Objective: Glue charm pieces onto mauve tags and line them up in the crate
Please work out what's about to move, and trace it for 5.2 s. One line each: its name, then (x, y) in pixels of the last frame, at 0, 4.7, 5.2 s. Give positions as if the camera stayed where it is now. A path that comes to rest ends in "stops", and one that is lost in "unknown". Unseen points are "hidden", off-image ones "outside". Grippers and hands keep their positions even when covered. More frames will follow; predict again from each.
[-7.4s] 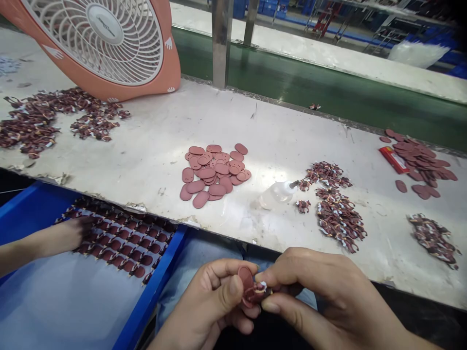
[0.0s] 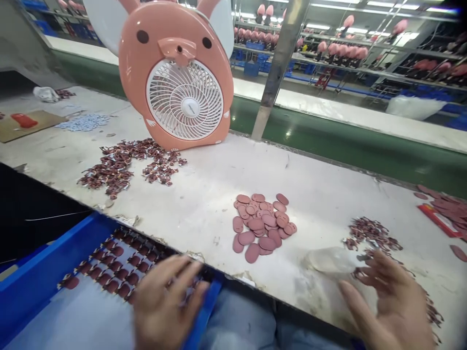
clear glue bottle: (332, 261) (329, 280) (329, 274)

